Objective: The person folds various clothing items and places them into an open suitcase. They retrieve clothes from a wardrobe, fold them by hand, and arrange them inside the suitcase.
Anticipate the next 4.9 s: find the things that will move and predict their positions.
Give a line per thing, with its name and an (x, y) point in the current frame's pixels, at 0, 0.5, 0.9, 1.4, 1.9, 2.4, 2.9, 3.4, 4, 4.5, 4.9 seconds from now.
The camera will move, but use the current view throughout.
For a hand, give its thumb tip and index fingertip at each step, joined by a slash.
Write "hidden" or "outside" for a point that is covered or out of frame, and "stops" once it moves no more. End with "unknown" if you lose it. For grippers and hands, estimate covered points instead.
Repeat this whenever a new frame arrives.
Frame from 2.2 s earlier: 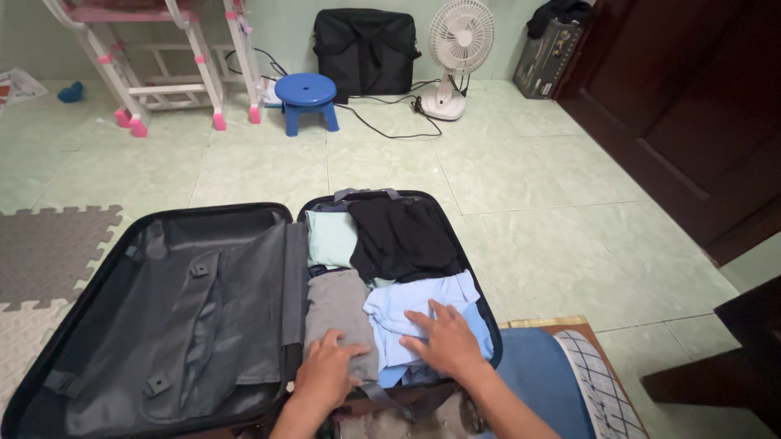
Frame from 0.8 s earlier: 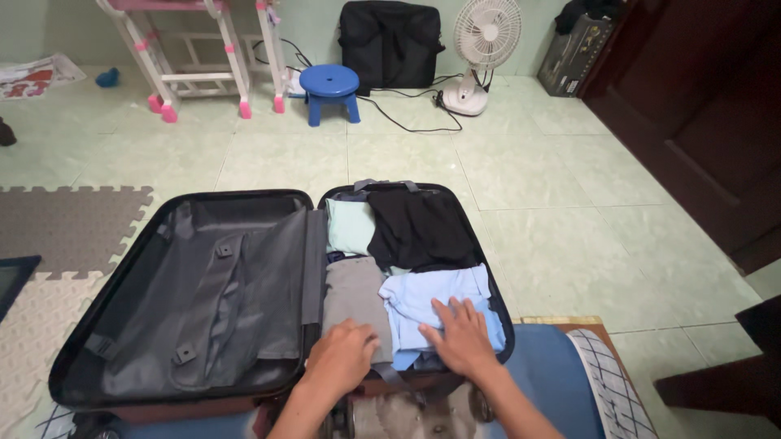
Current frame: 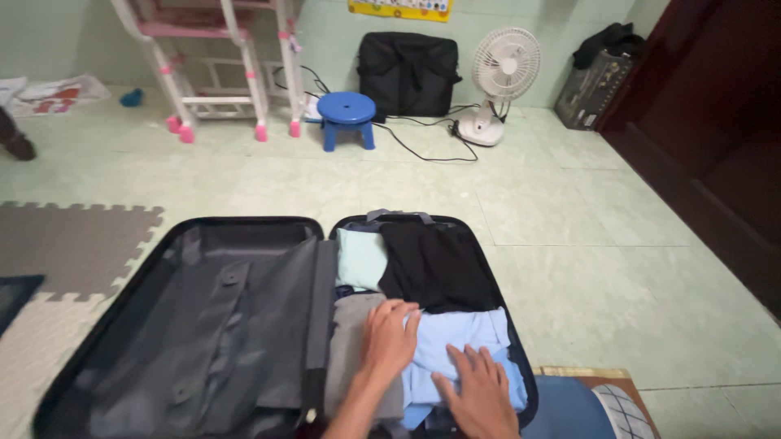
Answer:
left hand: (416, 314)/(412, 309) outside unknown
right hand: (439, 379)/(453, 346) (382, 428)/(385, 388) outside unknown

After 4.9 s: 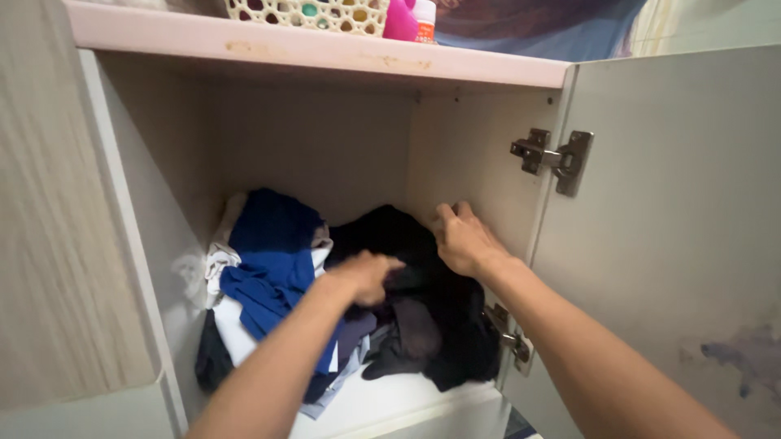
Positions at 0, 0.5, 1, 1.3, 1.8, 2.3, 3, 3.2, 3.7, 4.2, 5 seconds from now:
black trousers: (390, 244) (387, 223) (397, 259) (424, 273) (549, 295) outside hidden hidden hidden hidden hidden
left hand: (376, 294)/(405, 264) (362, 192)/(370, 175) (370, 233)/(382, 222) (349, 297)/(360, 226) (430, 309)/(435, 270) outside unknown
right hand: (440, 232)/(436, 213) (423, 207)/(438, 196) (423, 228)/(422, 228) (467, 201)/(466, 178) (618, 201)/(637, 211) outside unknown

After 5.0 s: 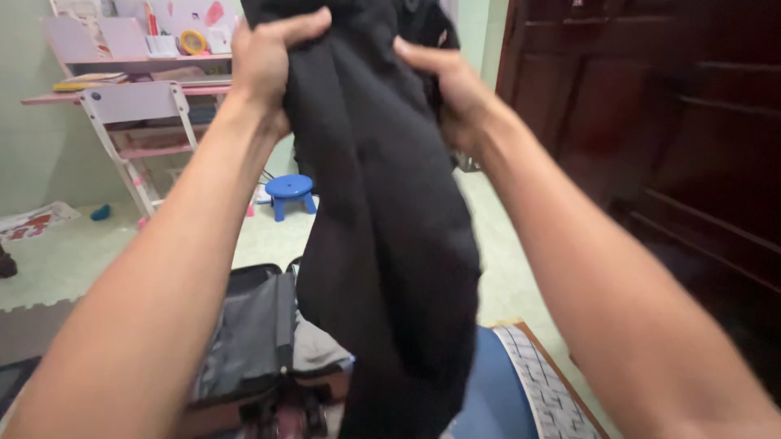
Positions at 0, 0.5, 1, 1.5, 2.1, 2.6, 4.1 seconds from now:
black trousers: (384, 213) (308, 252) (325, 236) (336, 245) (322, 258) (302, 266) (309, 301)
left hand: (322, 21)/(313, 4) (261, 152)/(252, 135) (293, 194)/(286, 183) (299, 213)/(297, 200) (284, 202)/(280, 207) (271, 199)/(280, 196) (272, 225)/(282, 221)
right hand: (396, 43)/(372, 59) (326, 158)/(320, 137) (353, 190)/(345, 185) (383, 199)/(375, 197) (361, 198)/(358, 196) (372, 231)/(348, 179) (364, 203)/(357, 212)

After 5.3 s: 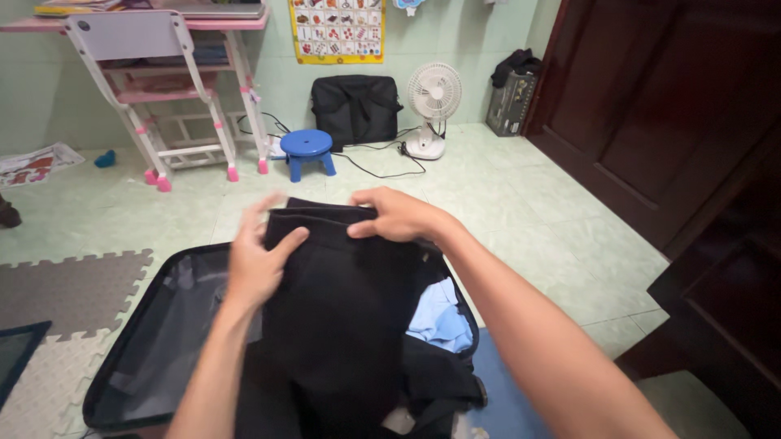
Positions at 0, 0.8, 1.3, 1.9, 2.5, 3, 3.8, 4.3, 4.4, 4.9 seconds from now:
black trousers: (342, 317) (340, 299) (328, 302) (364, 285) (358, 285) (370, 265) (379, 266) (363, 270) (362, 281) (366, 287)
left hand: (303, 232)/(283, 200) (275, 229)/(269, 213) (273, 219)/(274, 213) (286, 224)/(299, 216) (264, 140)/(280, 151) (300, 166)/(311, 161) (324, 205)/(324, 180) (254, 169)/(289, 172) (254, 163)/(281, 164) (243, 180)/(256, 165)
right hand: (350, 235)/(350, 219) (446, 174)/(408, 220) (365, 279)/(359, 233) (419, 154)/(388, 171) (415, 195)/(400, 197) (484, 113)/(414, 145) (415, 154)/(395, 161) (423, 167)/(398, 180) (405, 222)/(389, 199) (408, 201)/(384, 206)

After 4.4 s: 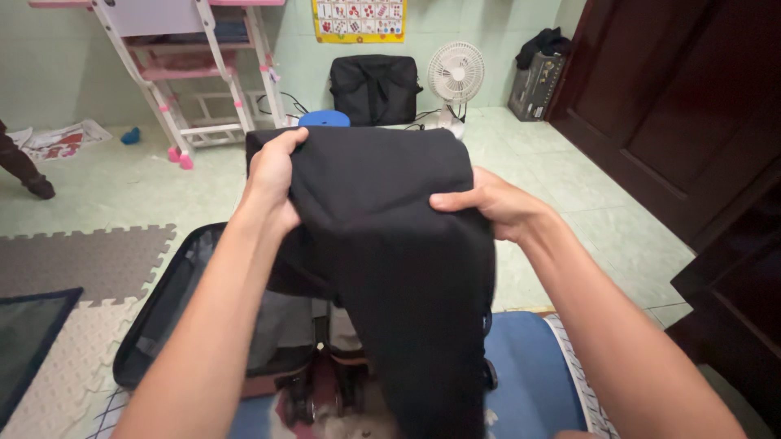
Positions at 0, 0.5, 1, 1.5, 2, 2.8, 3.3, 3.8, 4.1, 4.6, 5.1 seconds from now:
black trousers: (397, 250) (400, 256) (387, 328) (383, 369) (384, 306) (387, 291) (403, 254) (392, 304) (394, 247) (383, 219) (379, 206)
left hand: (300, 129)/(325, 132) (289, 144)/(301, 131) (332, 319)/(343, 292) (342, 356)/(350, 347) (348, 288)/(351, 256) (356, 201)/(357, 200) (335, 204)/(365, 209) (335, 223)/(372, 226) (312, 123)/(353, 124) (330, 88)/(356, 91) (326, 63)/(351, 65)
right hand: (443, 194)/(427, 172) (447, 174)/(422, 179) (464, 246)/(402, 259) (440, 386)/(406, 361) (419, 280)/(416, 251) (430, 235)/(412, 224) (427, 136)/(410, 146) (409, 189)/(401, 198) (422, 208)/(410, 226) (420, 242)/(389, 281) (404, 296)/(396, 288)

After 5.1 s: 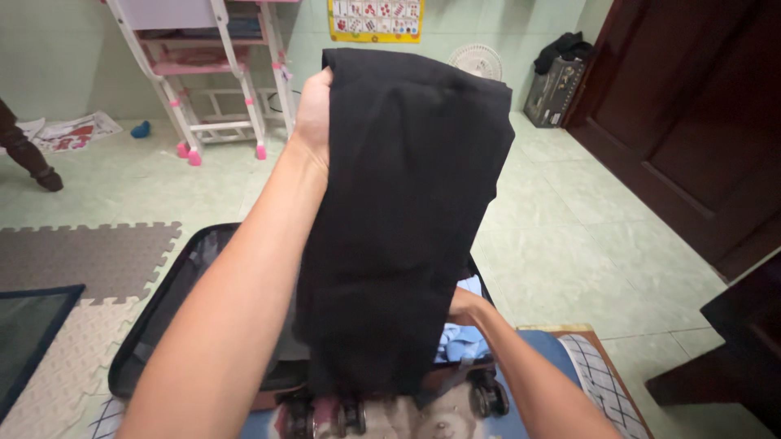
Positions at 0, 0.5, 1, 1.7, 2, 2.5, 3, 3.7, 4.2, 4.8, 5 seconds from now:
black trousers: (397, 213) (396, 251) (395, 250) (398, 239) (398, 238) (383, 255) (383, 279) (412, 279) (422, 260) stops
left hand: (347, 62)/(373, 65) (336, 105)/(364, 106) (334, 132)/(364, 136) (334, 72)/(386, 102) (364, 97)/(375, 100) (341, 138)/(322, 151) (346, 147)/(348, 140) (381, 229)/(387, 215) (386, 313)/(399, 292) (358, 349)/(371, 326) (350, 313)/(335, 302)
right hand: (418, 306)/(410, 297) (427, 328)/(416, 344) (431, 331)/(422, 338) (440, 309)/(419, 322) (477, 309)/(418, 307) (424, 330)/(414, 322) (422, 322)/(410, 328) (426, 272)/(413, 282) (448, 219)/(425, 220) (450, 219)/(422, 218) (451, 231)/(423, 231)

